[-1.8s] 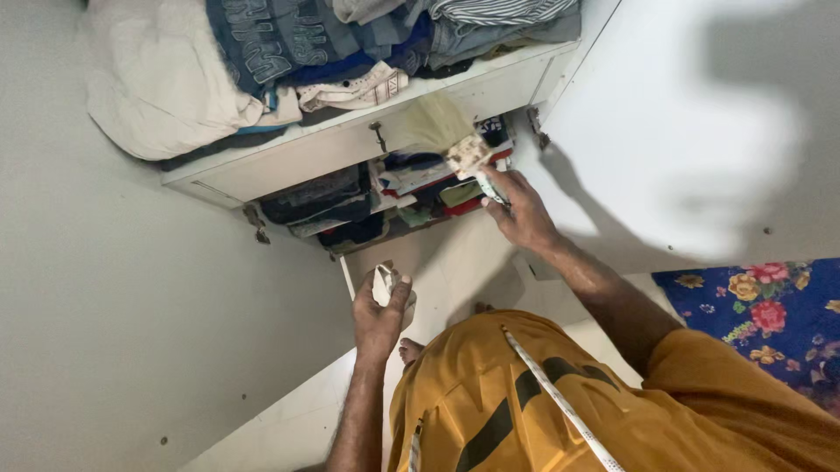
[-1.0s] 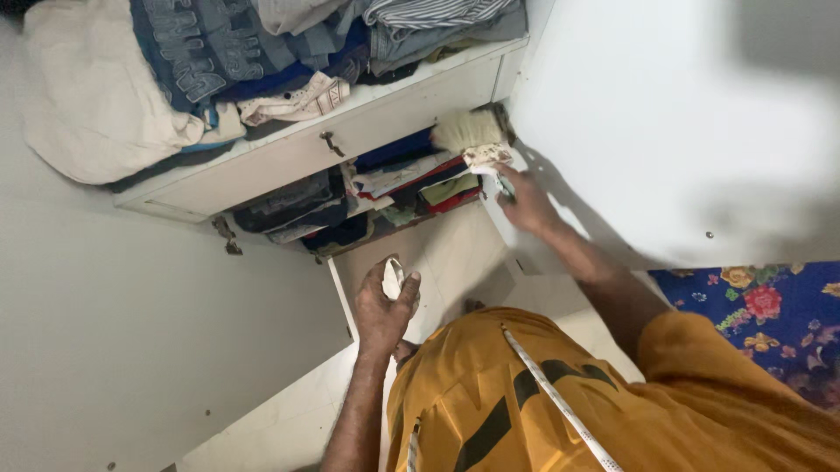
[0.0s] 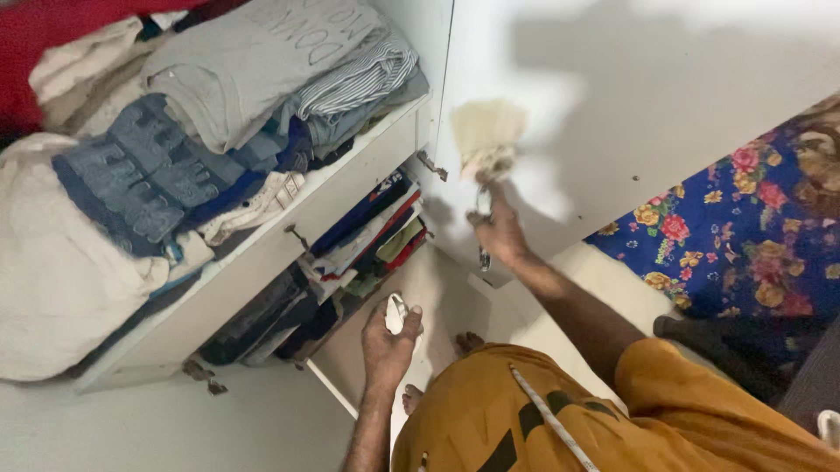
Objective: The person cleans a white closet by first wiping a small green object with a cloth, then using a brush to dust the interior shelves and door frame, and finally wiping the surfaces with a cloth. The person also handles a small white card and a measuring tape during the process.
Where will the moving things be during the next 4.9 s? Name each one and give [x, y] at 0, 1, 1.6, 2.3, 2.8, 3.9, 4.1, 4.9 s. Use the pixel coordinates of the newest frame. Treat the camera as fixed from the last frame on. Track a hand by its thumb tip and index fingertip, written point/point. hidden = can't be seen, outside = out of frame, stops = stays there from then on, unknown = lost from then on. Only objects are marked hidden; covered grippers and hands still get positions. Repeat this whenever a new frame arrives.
paintbrush with pale bristles: [487, 163] [608, 84] [632, 98] outside [455, 183] [551, 136] [462, 214] [54, 465]
small off-white cloth: [395, 313] [382, 314] [385, 303] [381, 298] [379, 293] [364, 332] [346, 347] [400, 460]
left hand: [415, 309]/[401, 295] [402, 309]/[394, 294] [404, 304]/[395, 288] [402, 295]/[388, 277] [399, 291]/[386, 276] [384, 329]/[375, 318] [366, 338]/[333, 326] [410, 445]/[384, 457]
right hand: [471, 214]/[481, 176] [535, 171]/[570, 130] [589, 175]/[616, 129] outside [470, 159]/[464, 156] [522, 210]/[528, 175] [456, 224]/[453, 215] [204, 380]/[147, 378]

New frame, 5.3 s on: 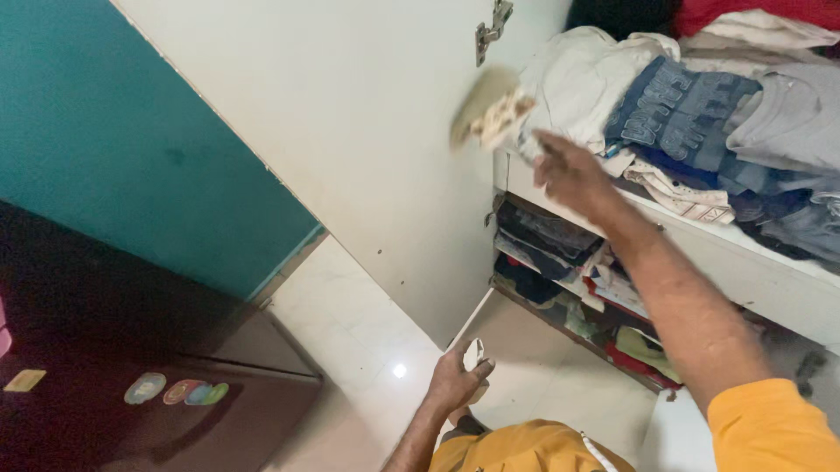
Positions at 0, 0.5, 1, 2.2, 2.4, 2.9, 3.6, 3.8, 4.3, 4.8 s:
paintbrush with pale bristles: [503, 121] [485, 223] [428, 305] [485, 246] [500, 214] [513, 217] [502, 231] [507, 251] [508, 243] [570, 305]
small off-white cloth: [474, 355] [467, 363] [463, 382] [387, 415] [387, 404] [423, 392] [427, 434] [429, 437] [429, 416] [422, 394]
left hand: [490, 363]/[472, 342] [485, 371]/[467, 348] [485, 390]/[462, 364] [402, 421]/[391, 399] [403, 407]/[393, 391] [443, 389]/[423, 382] [446, 425]/[429, 425] [448, 426]/[429, 427] [450, 413]/[423, 409] [441, 398]/[426, 388]
right hand: [543, 177]/[538, 138] [520, 239]/[509, 222] [465, 315]/[448, 289] [513, 262]/[514, 237] [526, 255]/[528, 229] [536, 269]/[533, 245] [518, 266]/[514, 247] [533, 280]/[525, 259] [530, 282]/[521, 262] [579, 356]/[585, 329]

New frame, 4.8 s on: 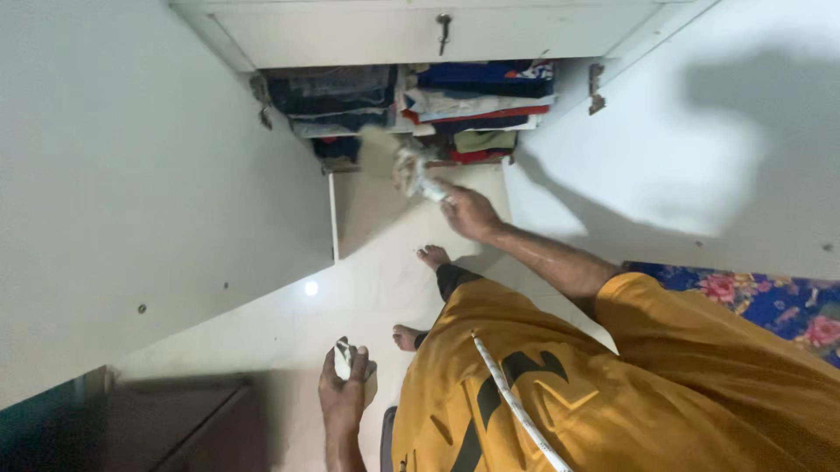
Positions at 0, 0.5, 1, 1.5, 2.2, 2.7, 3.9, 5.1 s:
paintbrush with pale bristles: [408, 172] [589, 110] [562, 144] [553, 229] [354, 365] outside outside outside
small off-white cloth: [344, 359] [344, 361] [354, 362] [353, 359] [412, 441] outside outside outside
left hand: [362, 349]/[342, 346] [365, 357]/[342, 349] [373, 358]/[355, 350] [371, 355]/[351, 347] [414, 431]/[406, 430] outside outside outside
right hand: [443, 205]/[433, 177] [590, 143]/[610, 123] [578, 175]/[581, 148] [572, 225]/[572, 224] [381, 338]/[364, 343] outside outside outside

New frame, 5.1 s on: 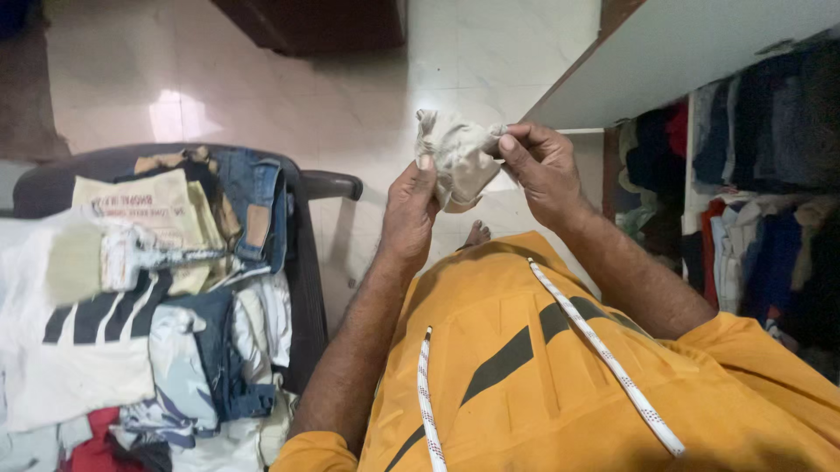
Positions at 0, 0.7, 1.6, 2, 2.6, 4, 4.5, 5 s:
small off-white cloth: [459, 157] [581, 75] [539, 49] [566, 91] [722, 100] outside outside outside
left hand: [425, 160]/[457, 158] [564, 39]/[574, 35] [551, 45]/[571, 37] [576, 77]/[571, 95] [758, 74]/[750, 69] outside outside outside
right hand: [506, 144]/[500, 140] [606, 108]/[598, 101] [661, 23]/[598, 0] [651, 69]/[680, 61] [716, 112]/[712, 85] outside outside outside

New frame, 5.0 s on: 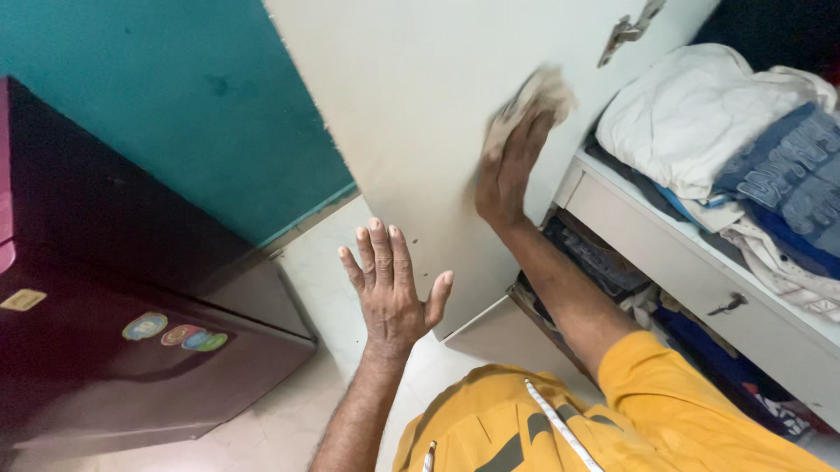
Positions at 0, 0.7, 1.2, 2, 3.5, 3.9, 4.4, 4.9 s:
small off-white cloth: [532, 105] [526, 135] [564, 144] [560, 146] [519, 208] [476, 233] [449, 249] [471, 243]
left hand: [448, 271]/[393, 231] [478, 270]/[433, 222] [480, 269]/[438, 220] [482, 292]/[444, 243] [470, 317]/[426, 272] [440, 326]/[394, 280] [378, 338]/[339, 288] [379, 344]/[354, 288]
right hand: [490, 140]/[526, 105] [502, 170]/[534, 131] [539, 166]/[569, 150] [536, 174]/[561, 160] [505, 212]/[523, 212] [450, 253]/[480, 234] [414, 271]/[451, 249] [442, 258]/[471, 245]

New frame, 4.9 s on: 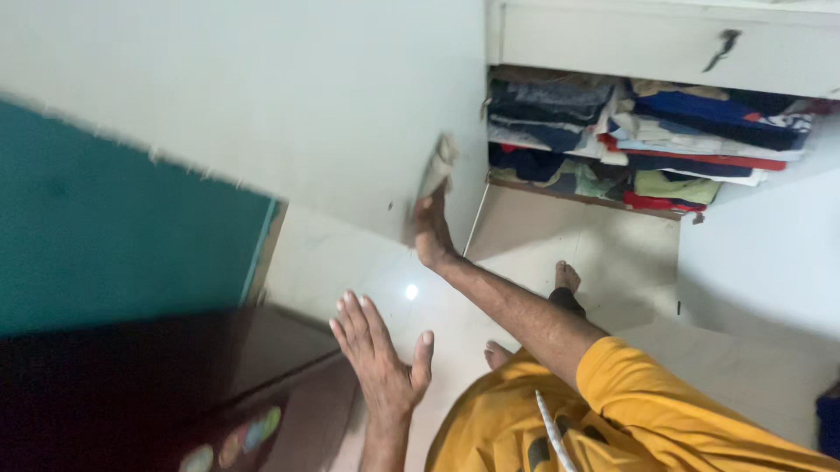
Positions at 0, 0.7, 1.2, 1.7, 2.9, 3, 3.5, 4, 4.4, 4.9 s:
small off-white cloth: [438, 165] [457, 58] [473, 19] [483, 48] [501, 7] [501, 17] [489, 39] [540, 46] [531, 50] [537, 58]
left hand: [427, 333]/[362, 299] [489, 271]/[434, 226] [506, 225]/[448, 190] [510, 218]/[457, 180] [517, 205]/[460, 166] [526, 201]/[469, 162] [545, 194]/[477, 168] [548, 261]/[482, 233] [552, 286]/[489, 259] [613, 202]/[548, 180]
right hand: [422, 202]/[438, 167] [439, 115]/[463, 79] [470, 53]/[487, 34] [488, 51]/[476, 46] [521, 38]/[508, 10] [518, 49]/[500, 27] [518, 56]/[488, 34] [569, 65]/[546, 40] [569, 88]/[532, 48] [580, 91]/[532, 56]

